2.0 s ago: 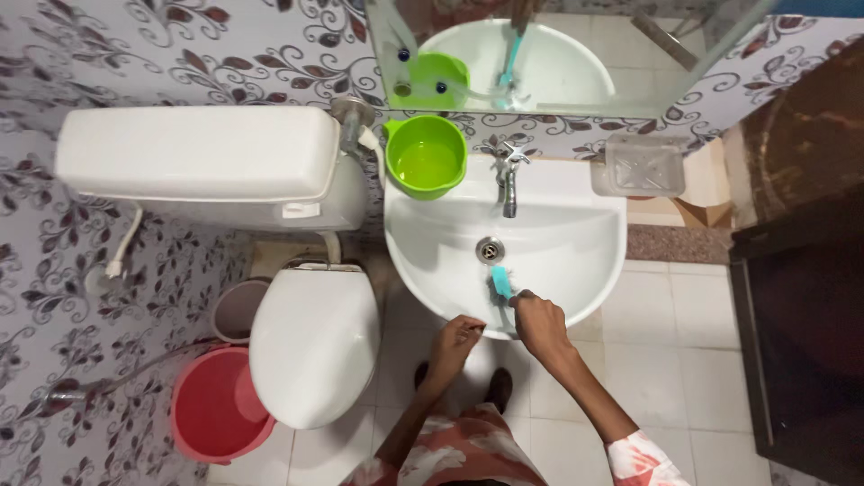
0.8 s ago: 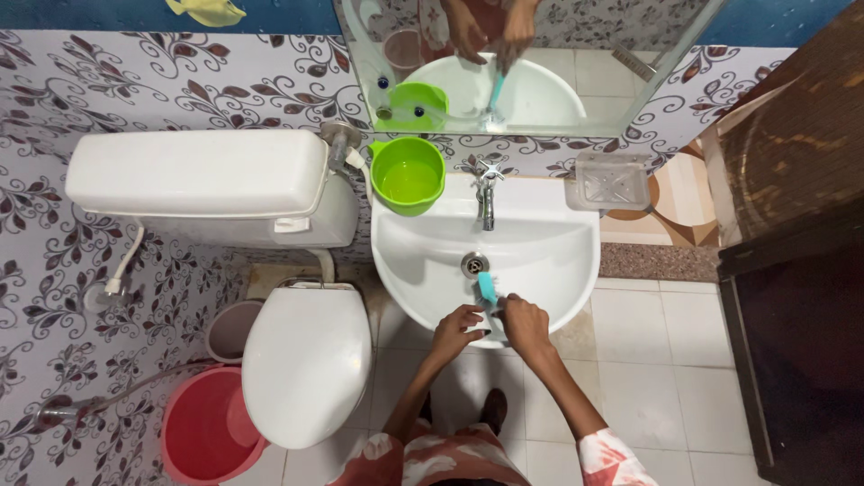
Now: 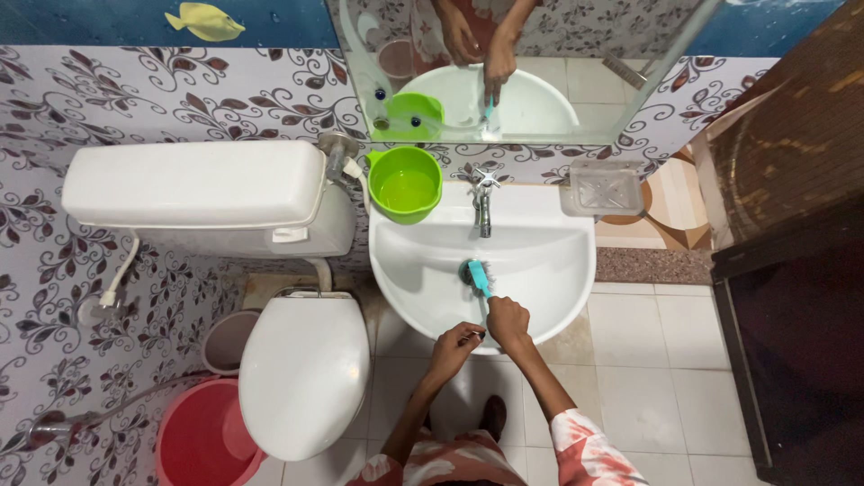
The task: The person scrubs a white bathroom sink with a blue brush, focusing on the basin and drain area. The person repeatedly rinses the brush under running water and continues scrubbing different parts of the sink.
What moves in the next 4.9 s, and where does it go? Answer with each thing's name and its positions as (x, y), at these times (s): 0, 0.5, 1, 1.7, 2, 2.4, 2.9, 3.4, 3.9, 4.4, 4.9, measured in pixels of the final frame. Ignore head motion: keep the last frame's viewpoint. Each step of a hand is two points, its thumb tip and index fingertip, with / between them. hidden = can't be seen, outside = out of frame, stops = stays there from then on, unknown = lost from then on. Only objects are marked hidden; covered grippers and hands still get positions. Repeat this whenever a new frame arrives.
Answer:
left hand: (479, 337)/(482, 330) (481, 338)/(482, 331) (483, 337)/(482, 331) (485, 339)/(483, 334) (486, 339)/(484, 334) (481, 339)/(483, 333) (473, 336)/(476, 333) (469, 349)/(479, 332) (469, 355)/(483, 337) stops

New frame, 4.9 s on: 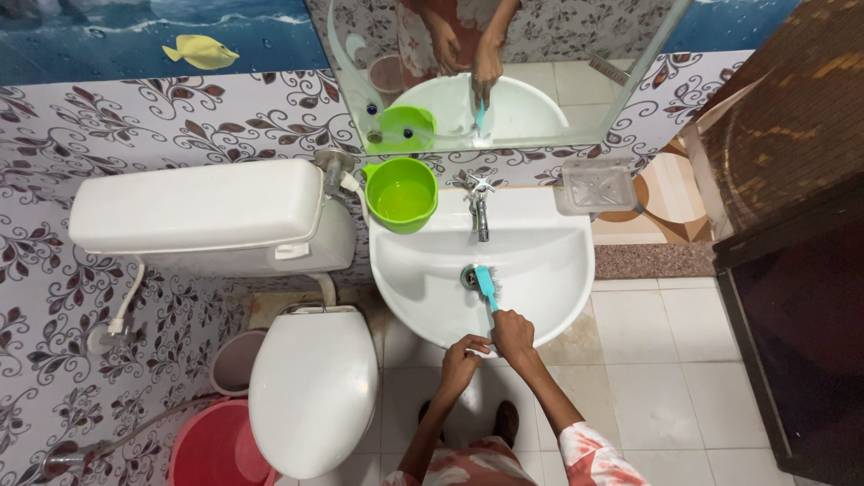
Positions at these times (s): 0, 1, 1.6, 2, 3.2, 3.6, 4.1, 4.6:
blue scrub brush: (487, 288) (489, 289) (489, 288) (488, 285) (448, 312) (441, 309) (489, 288) (523, 267)
left hand: (476, 360)/(488, 344) (470, 362)/(486, 346) (473, 358)/(486, 345) (465, 362)/(475, 345) (457, 363)/(463, 357) (455, 356)/(460, 348) (461, 330)/(466, 326) (477, 312)/(483, 309)
right hand: (501, 327)/(499, 326) (501, 328)/(501, 328) (502, 323)/(500, 325) (509, 316)/(504, 309) (480, 326)/(479, 322) (476, 326)/(474, 321) (494, 314)/(493, 306) (525, 300)/(523, 300)

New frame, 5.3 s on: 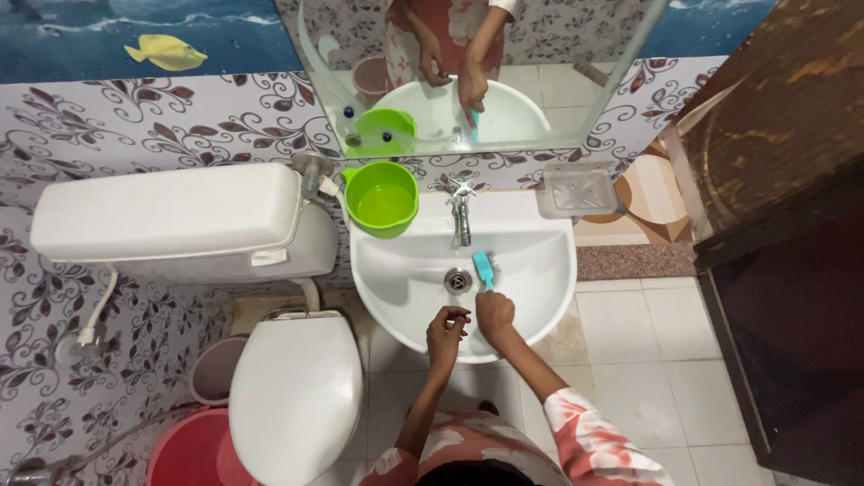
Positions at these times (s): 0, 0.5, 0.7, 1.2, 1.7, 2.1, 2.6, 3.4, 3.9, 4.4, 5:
blue scrub brush: (486, 274) (482, 274) (481, 275) (481, 273) (476, 273) (450, 280) (443, 274) (440, 278) (440, 273) (440, 276) (427, 274)
left hand: (462, 318)/(466, 313) (456, 324)/(460, 319) (456, 326)/(461, 321) (457, 327)/(461, 322) (458, 328)/(463, 321) (458, 324)/(463, 319) (448, 322)/(451, 316) (451, 319)/(447, 315) (451, 329)/(449, 324) (440, 323)/(436, 318) (428, 308)/(412, 294)
right hand: (487, 304)/(484, 308) (486, 304)/(484, 307) (485, 304)/(482, 306) (483, 300)/(481, 301) (479, 307)/(491, 295) (466, 308)/(470, 304) (465, 297)/(463, 298) (459, 297)/(458, 299) (459, 302)/(458, 303) (445, 315)/(447, 298) (418, 309)/(423, 313)

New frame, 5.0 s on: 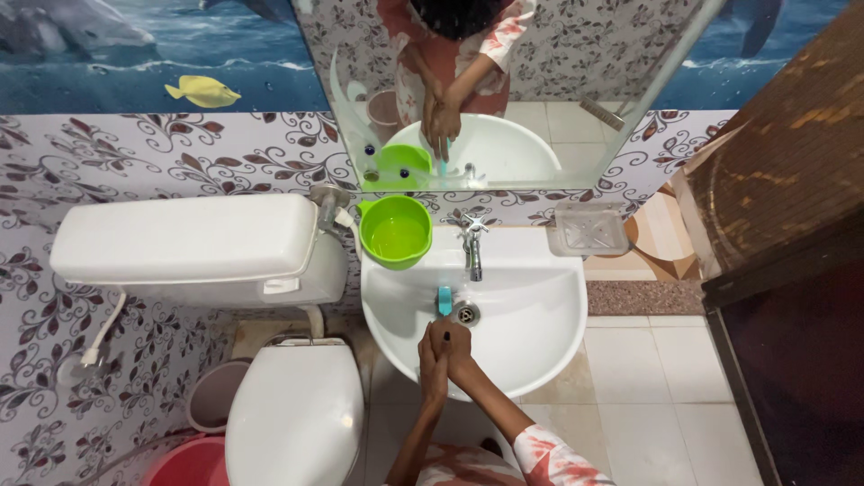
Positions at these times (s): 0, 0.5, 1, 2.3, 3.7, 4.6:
blue scrub brush: (444, 304) (443, 296) (456, 299) (446, 338) (476, 319) (493, 353)
left hand: (446, 338)/(429, 323) (465, 302)/(454, 289) (487, 332)/(469, 308) (421, 368)/(428, 361) (454, 373)/(460, 368) (476, 348)/(481, 344)
right hand: (434, 338)/(440, 343) (448, 306)/(457, 310) (466, 325)/(471, 324) (462, 351)/(459, 349) (496, 351)/(493, 349) (517, 360)/(514, 361)

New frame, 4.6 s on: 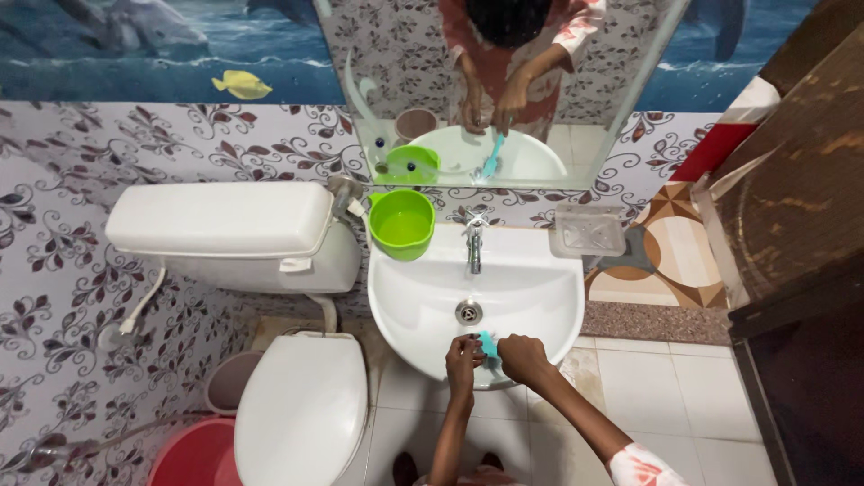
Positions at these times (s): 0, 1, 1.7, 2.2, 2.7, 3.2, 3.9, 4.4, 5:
blue scrub brush: (489, 347) (477, 336) (475, 321) (466, 340) (479, 342) (481, 350) (473, 349) (485, 339) (508, 349)
left hand: (470, 339)/(476, 337) (462, 320)/(467, 318) (445, 341)/(436, 322) (481, 373)/(487, 341) (479, 366)/(485, 351) (477, 362)/(478, 347) (464, 358)/(472, 348) (457, 361)/(471, 337) (474, 353)/(477, 360)
right hand: (512, 355)/(508, 356) (487, 355)/(483, 357) (480, 349)/(479, 350) (480, 357)/(476, 351) (462, 346)/(474, 341) (498, 338)/(500, 339) (484, 361)/(480, 364) (483, 364)/(471, 365) (480, 372)/(468, 376)

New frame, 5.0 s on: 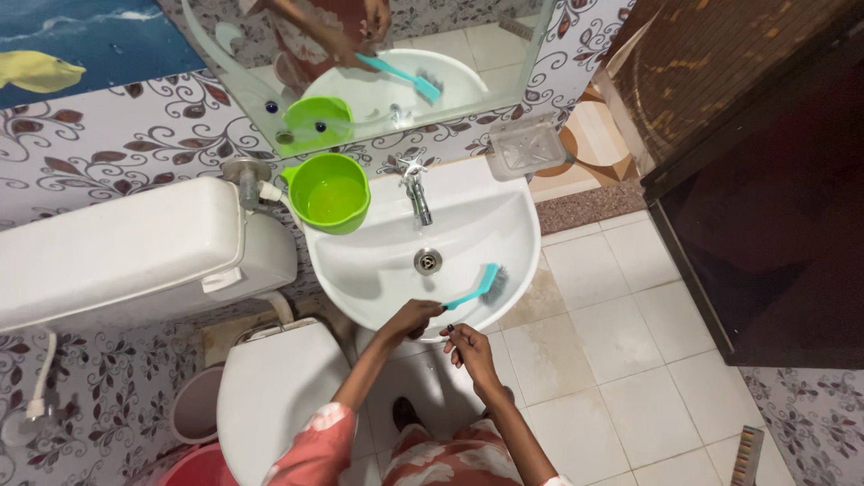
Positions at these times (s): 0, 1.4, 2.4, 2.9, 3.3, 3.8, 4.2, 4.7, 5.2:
blue scrub brush: (471, 294) (482, 303) (499, 282) (510, 271) (507, 277) (501, 285) (503, 280) (494, 292) (475, 303)
left hand: (440, 309)/(444, 314) (454, 330)/(460, 314) (471, 316)/(478, 297) (493, 303)/(495, 285) (491, 309)/(492, 291) (472, 313)/(479, 298) (489, 307)/(491, 287) (472, 320)/(478, 301) (454, 326)/(463, 305)
right hand: (453, 329)/(442, 336) (488, 317)/(477, 320) (506, 324)/(498, 320) (519, 314)/(509, 312) (523, 313)/(513, 311) (505, 310)/(495, 308) (497, 317)/(486, 316) (494, 325)/(484, 324) (484, 330)/(473, 330)

